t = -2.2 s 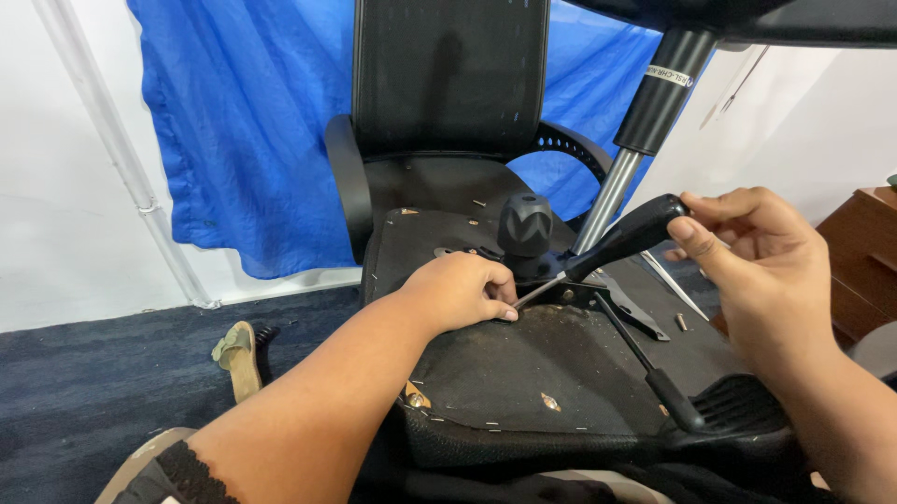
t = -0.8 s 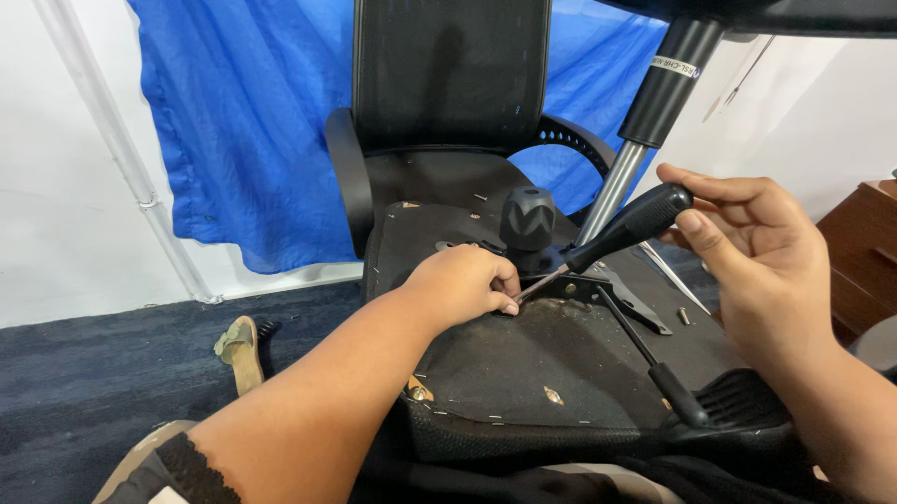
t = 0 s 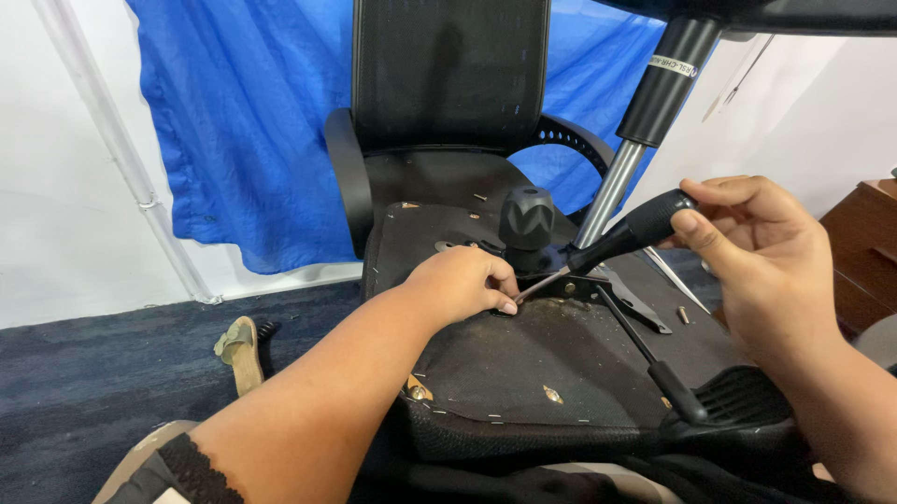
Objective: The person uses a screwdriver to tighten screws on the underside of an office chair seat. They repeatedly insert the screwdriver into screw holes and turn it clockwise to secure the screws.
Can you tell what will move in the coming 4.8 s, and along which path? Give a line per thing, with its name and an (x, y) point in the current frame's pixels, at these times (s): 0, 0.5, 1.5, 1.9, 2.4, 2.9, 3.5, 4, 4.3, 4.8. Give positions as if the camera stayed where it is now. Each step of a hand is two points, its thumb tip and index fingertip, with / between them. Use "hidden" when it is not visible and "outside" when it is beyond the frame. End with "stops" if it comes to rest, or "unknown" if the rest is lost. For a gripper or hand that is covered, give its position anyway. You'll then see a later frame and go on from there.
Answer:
right hand: (688, 219)/(686, 198) (687, 224)/(678, 191) (683, 225)/(688, 200) (684, 221)/(678, 187) (685, 221)/(679, 188) (680, 227)/(674, 198) (671, 239)/(680, 212) (676, 235)/(682, 207) (685, 227)/(684, 193) (679, 223)/(670, 185)

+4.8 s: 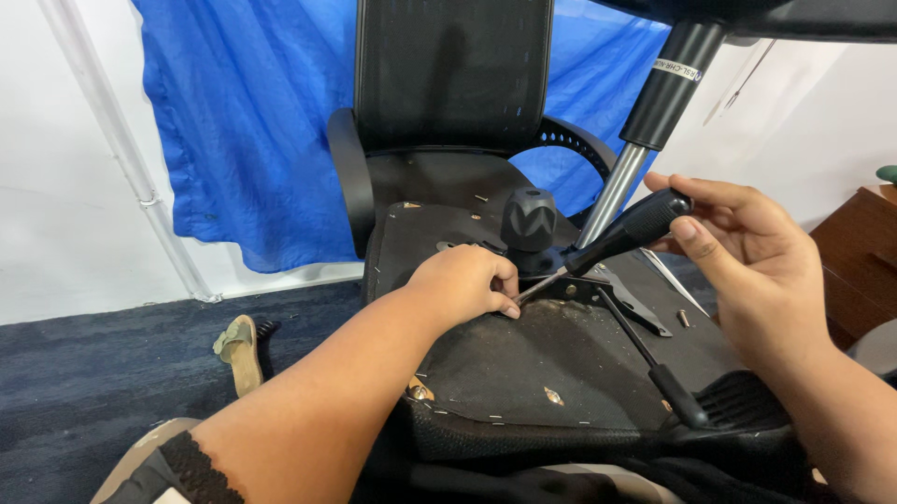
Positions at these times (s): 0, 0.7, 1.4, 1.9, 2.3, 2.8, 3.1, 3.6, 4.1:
right hand: (682, 225)/(673, 187) (678, 233)/(685, 205) (679, 228)/(681, 193) (681, 226)/(682, 192) (680, 226)/(681, 192) (679, 226)/(683, 191) (684, 231)/(686, 199) (689, 229)/(696, 197) (678, 228)/(678, 198)

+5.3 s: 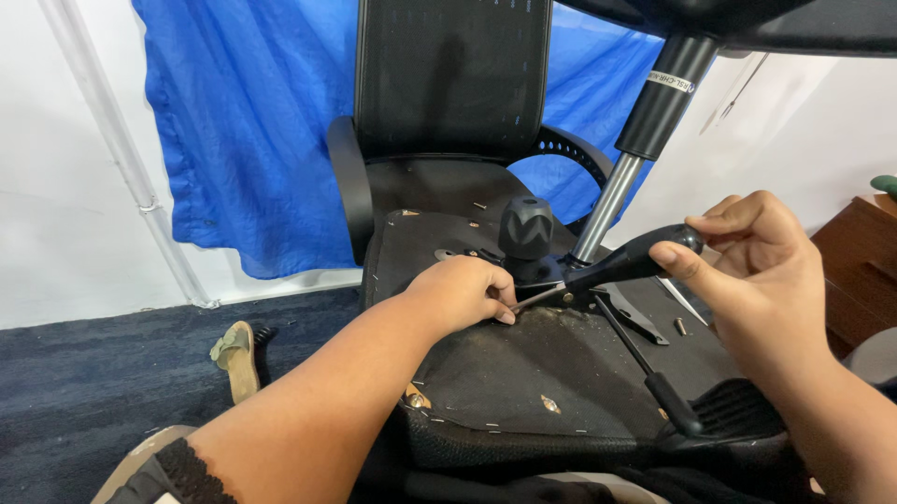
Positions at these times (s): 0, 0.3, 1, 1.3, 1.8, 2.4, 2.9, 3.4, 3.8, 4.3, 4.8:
black-handled screwdriver: (614, 266) (608, 262) (608, 250) (607, 250) (610, 251) (617, 264) (646, 269) (641, 263) (671, 257) (770, 210) (759, 221)
left hand: (508, 322)/(510, 313) (509, 322)/(504, 312) (515, 330)/(508, 315) (515, 329)/(506, 314) (514, 325)/(513, 311) (511, 325)/(512, 304) (526, 329)/(500, 278) (558, 357)/(516, 286) (598, 400)/(588, 364) (645, 307)/(640, 308) (660, 362)/(657, 360)
right hand: (669, 251)/(700, 234) (659, 255)/(679, 228) (676, 240)/(672, 202) (676, 240)/(673, 199) (676, 239)/(674, 200) (685, 246)/(699, 211) (703, 231)/(711, 182) (662, 255)/(699, 169) (696, 225)/(730, 147) (812, 177)/(867, 121) (789, 195)/(835, 150)

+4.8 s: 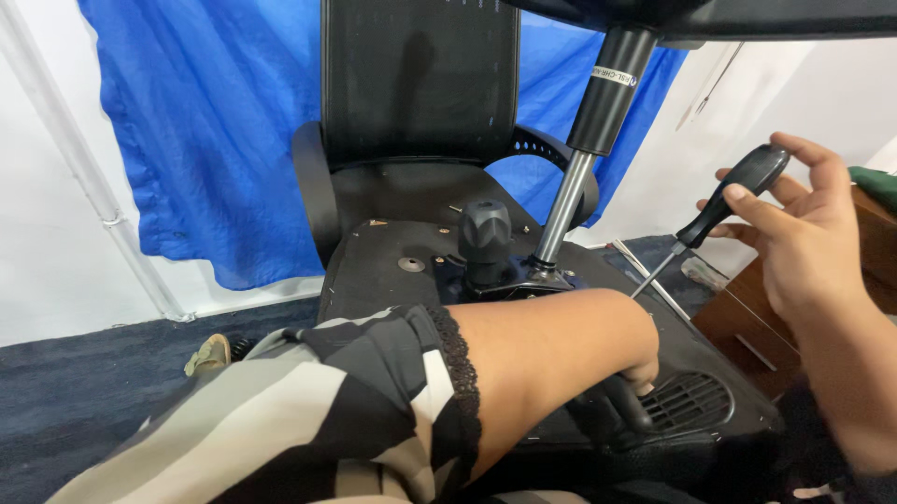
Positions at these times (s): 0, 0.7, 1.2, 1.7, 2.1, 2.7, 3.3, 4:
black-handled screwdriver: (709, 217) (721, 210) (723, 211) (716, 214) (708, 209) (675, 238) (672, 234) (637, 275)
left hand: (623, 360)/(622, 358) (623, 350)/(628, 340) (632, 363)/(627, 349) (653, 385)/(623, 354) (643, 337)/(620, 323) (616, 335)/(607, 315) (613, 323)/(609, 316) (489, 217)/(477, 191)
right hand: (735, 191)/(778, 145) (752, 186)/(799, 138) (752, 183)/(794, 133) (743, 186)/(785, 136) (734, 190)/(780, 139) (687, 220)/(711, 168) (682, 219)/(707, 168) (663, 258)/(657, 265)

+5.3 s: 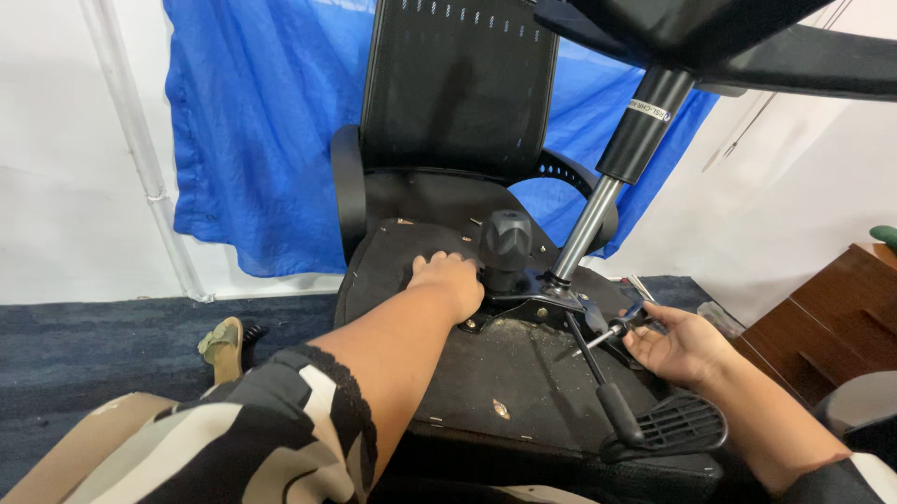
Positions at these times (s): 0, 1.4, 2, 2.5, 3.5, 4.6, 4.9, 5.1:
black-handled screwdriver: (617, 329) (602, 347) (728, 329) (771, 319) (719, 324) (691, 330) stops
left hand: (475, 282)/(469, 274) (483, 256)/(481, 236) (715, 313)/(697, 320) (720, 322)/(690, 315) (650, 363)/(655, 353) (633, 353)/(637, 343) (635, 349)/(641, 346) (644, 355)/(647, 354)
right hand: (649, 305)/(635, 312) (619, 306)/(616, 300) (748, 260)/(733, 239) (773, 251)/(736, 237) (768, 283)/(764, 278) (733, 289)/(727, 287) stops

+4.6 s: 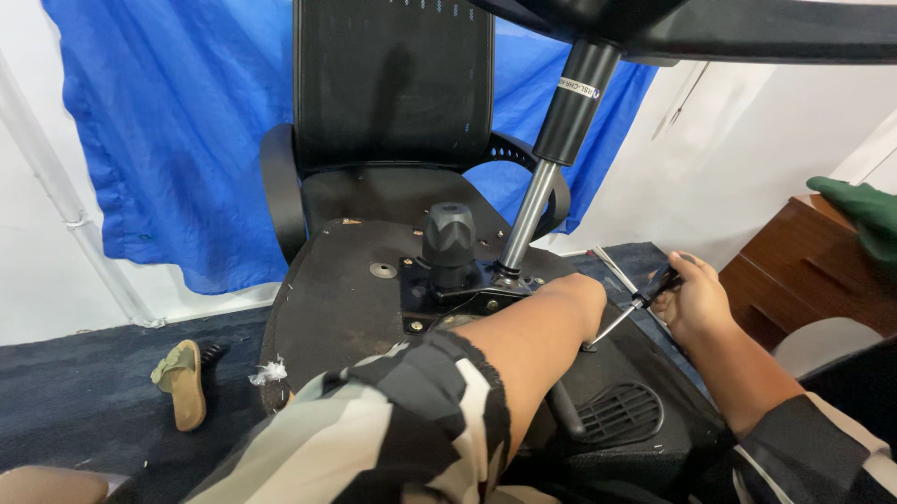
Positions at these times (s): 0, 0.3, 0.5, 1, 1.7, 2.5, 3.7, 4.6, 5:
black-handled screwdriver: (641, 300) (639, 299) (641, 302) (645, 298) (641, 299) (640, 300) (622, 325) (599, 266) (598, 261)
left hand: (584, 330)/(588, 319) (584, 326)/(591, 322) (594, 331)/(598, 329) (596, 344)/(608, 339) (593, 344)/(597, 343) (600, 323)/(603, 326) (589, 335)/(591, 324) (626, 275)/(609, 279) (622, 272)/(598, 280)
right hand: (676, 255)/(671, 254) (674, 253)/(669, 252) (670, 251)/(666, 251) (674, 248)/(669, 244) (673, 247)/(672, 243) (672, 247)/(669, 243) (624, 272)/(620, 281) (625, 251)/(608, 250) (561, 362)/(556, 313)

